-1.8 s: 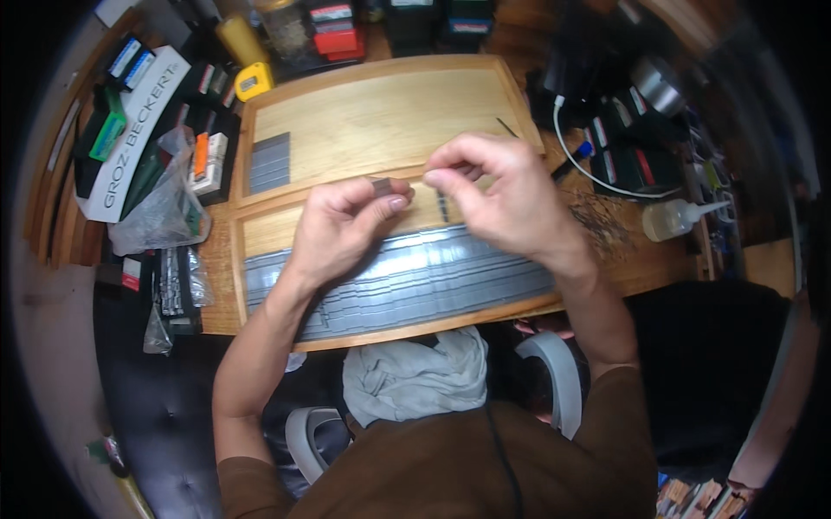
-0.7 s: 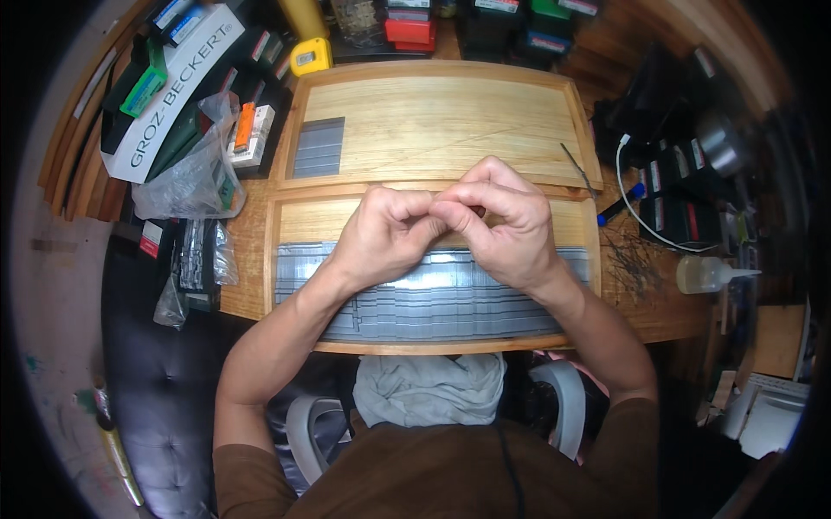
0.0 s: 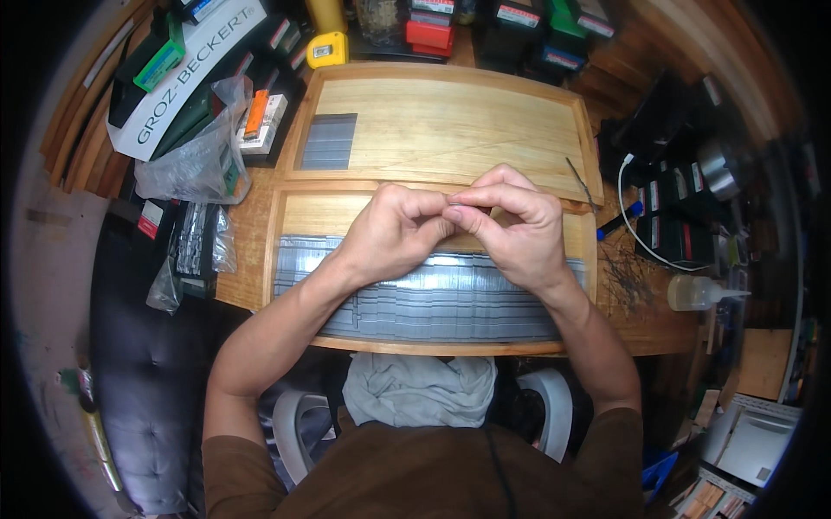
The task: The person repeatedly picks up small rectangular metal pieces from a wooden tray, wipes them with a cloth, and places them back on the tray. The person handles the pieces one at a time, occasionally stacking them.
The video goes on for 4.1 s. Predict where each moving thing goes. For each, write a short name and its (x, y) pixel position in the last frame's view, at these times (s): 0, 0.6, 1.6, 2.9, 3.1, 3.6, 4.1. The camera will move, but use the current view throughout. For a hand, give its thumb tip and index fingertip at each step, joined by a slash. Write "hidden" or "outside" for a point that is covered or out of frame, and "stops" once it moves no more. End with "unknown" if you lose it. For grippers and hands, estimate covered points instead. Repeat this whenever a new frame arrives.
stack of thin metal needles: (454, 205) (452, 204) (451, 204) (473, 245) (497, 394) (464, 378) (426, 392)
left hand: (460, 220)/(470, 217) (456, 219)/(464, 218) (463, 220)/(470, 213) (489, 246)/(501, 236) (500, 410)/(511, 407) (474, 374)/(479, 377) (427, 397)/(429, 387)
right hand: (452, 215)/(449, 203) (453, 212)/(454, 203) (460, 204)/(457, 196) (479, 224)/(480, 212) (488, 391)/(489, 373) (469, 358)/(461, 359) (419, 400)/(412, 386)

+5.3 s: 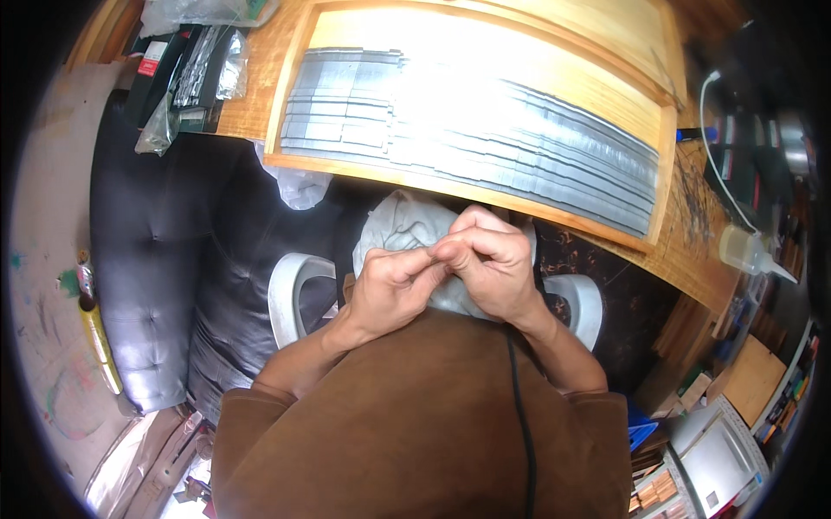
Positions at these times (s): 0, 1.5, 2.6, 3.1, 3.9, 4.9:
stack of thin metal needles: (438, 257) (527, 36) (528, 36) (526, 36) (525, 34) (529, 24)
left hand: (448, 267)/(454, 254) (533, 53)/(539, 57) (531, 55)/(543, 46) stops
right hand: (438, 252)/(434, 247) (529, 38)/(527, 18) (540, 39)/(548, 30) (538, 40)/(549, 31) (546, 36)/(550, 29) (565, 27)/(561, 15)

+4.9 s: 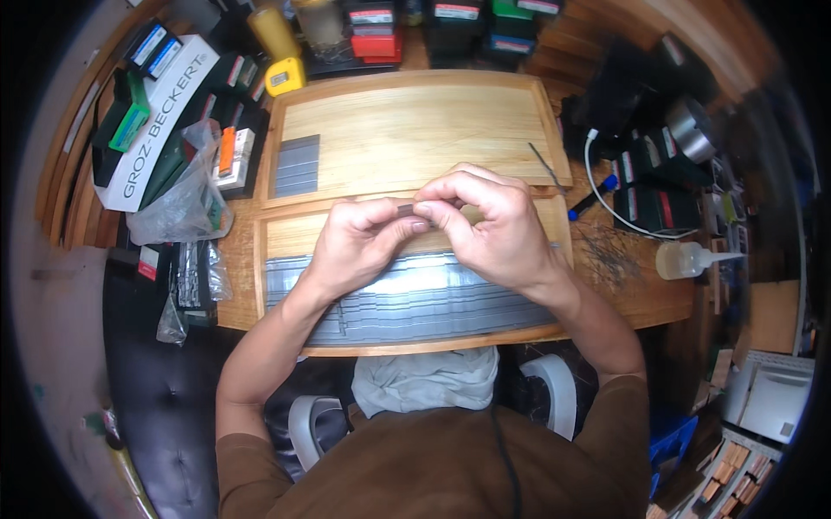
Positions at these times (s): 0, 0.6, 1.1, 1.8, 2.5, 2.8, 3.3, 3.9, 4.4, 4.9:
stack of thin metal needles: (408, 210) (408, 217) (407, 211) (415, 218) (410, 218) (408, 216) (411, 219) (411, 216) (425, 226) (446, 357)
left hand: (420, 228)/(427, 216) (417, 227)/(427, 213) (419, 225)/(429, 215) (417, 229)/(429, 218) (421, 227)/(431, 221) (423, 226)/(430, 224) (423, 230)/(433, 220) (424, 227)/(433, 220) (432, 230)/(442, 224) (455, 365)/(468, 359)
right hand: (430, 208)/(423, 200) (414, 219)/(408, 210) (419, 219)/(421, 211) (410, 225)/(406, 217) (413, 224)/(407, 216) (412, 223)/(407, 213) (411, 212)/(412, 201) (413, 226)/(408, 213) (423, 217)/(421, 208) (469, 373)/(457, 376)

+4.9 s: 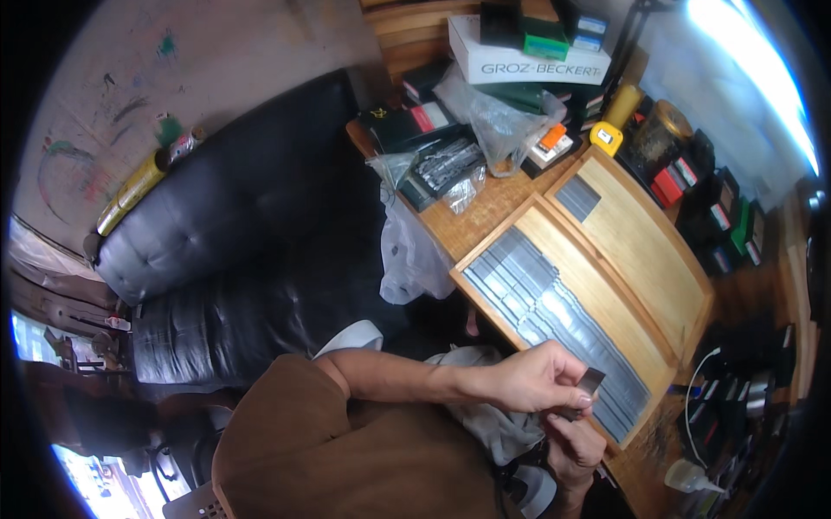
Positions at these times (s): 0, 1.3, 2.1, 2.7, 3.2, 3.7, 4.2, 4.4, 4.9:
stack of thin metal needles: (583, 392) (526, 430) (515, 429) (506, 426) (514, 425) (524, 418) (517, 417) (516, 422) (521, 411)
left hand: (588, 400)/(590, 405) (543, 430)/(544, 428) (529, 432)/(529, 435) (516, 431)/(519, 435) (528, 429)/(526, 438) (541, 416)/(535, 424) (517, 425)/(519, 429) (522, 431)/(522, 436) (536, 410)/(536, 415)
right hand: (548, 423)/(550, 416) (485, 451)/(488, 442) (549, 423)/(537, 420) (526, 415)/(520, 408) (534, 420)/(532, 409) (543, 412)/(537, 401) (535, 411)/(523, 410) (530, 418)/(528, 415) (541, 403)/(533, 393)

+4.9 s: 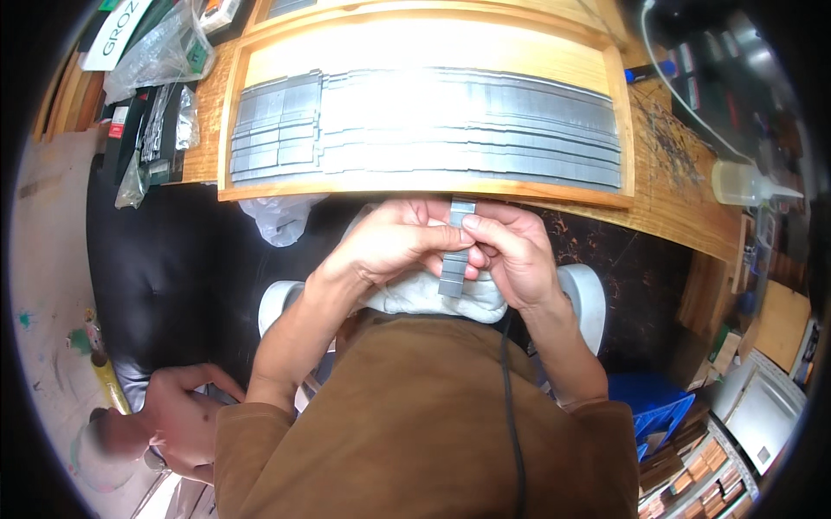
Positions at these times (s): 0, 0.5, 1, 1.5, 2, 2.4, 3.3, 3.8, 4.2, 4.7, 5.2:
stack of thin metal needles: (456, 248) (451, 273) (444, 288) (444, 289) (442, 291) stops
left hand: (470, 234)/(481, 237) (468, 267)/(480, 270) (459, 278)/(472, 280) (458, 281)/(471, 282) (458, 282)/(466, 283) (456, 284)/(467, 285) stops
right hand: (472, 219)/(454, 213) (457, 240)/(447, 233) (446, 262)/(436, 252) (445, 265)/(436, 253) (450, 269)/(445, 242) (449, 269)/(445, 247) (445, 273)/(443, 250) (445, 269)/(443, 250) stops

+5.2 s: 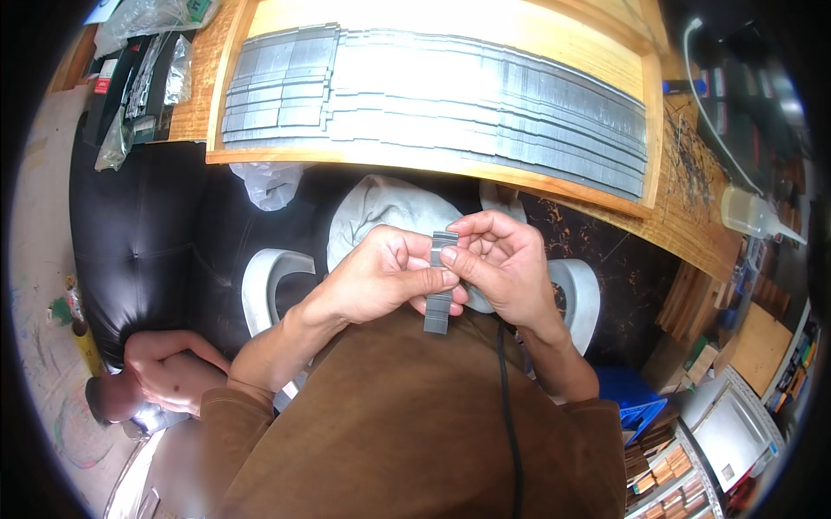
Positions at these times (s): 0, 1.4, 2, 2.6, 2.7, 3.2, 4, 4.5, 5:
stack of thin metal needles: (440, 282) (435, 280) (442, 278) (448, 251) (461, 250) (516, 86) outside outside outside
narrow strip of metal needles: hidden hidden hidden (692, 231) (637, 272) hidden hidden hidden hidden
right hand: (447, 252)/(450, 235) (452, 248)/(447, 244) (458, 244)/(451, 243) (719, 201)/(713, 194) (656, 234)/(653, 228) (555, 72)/(559, 55) outside outside outside

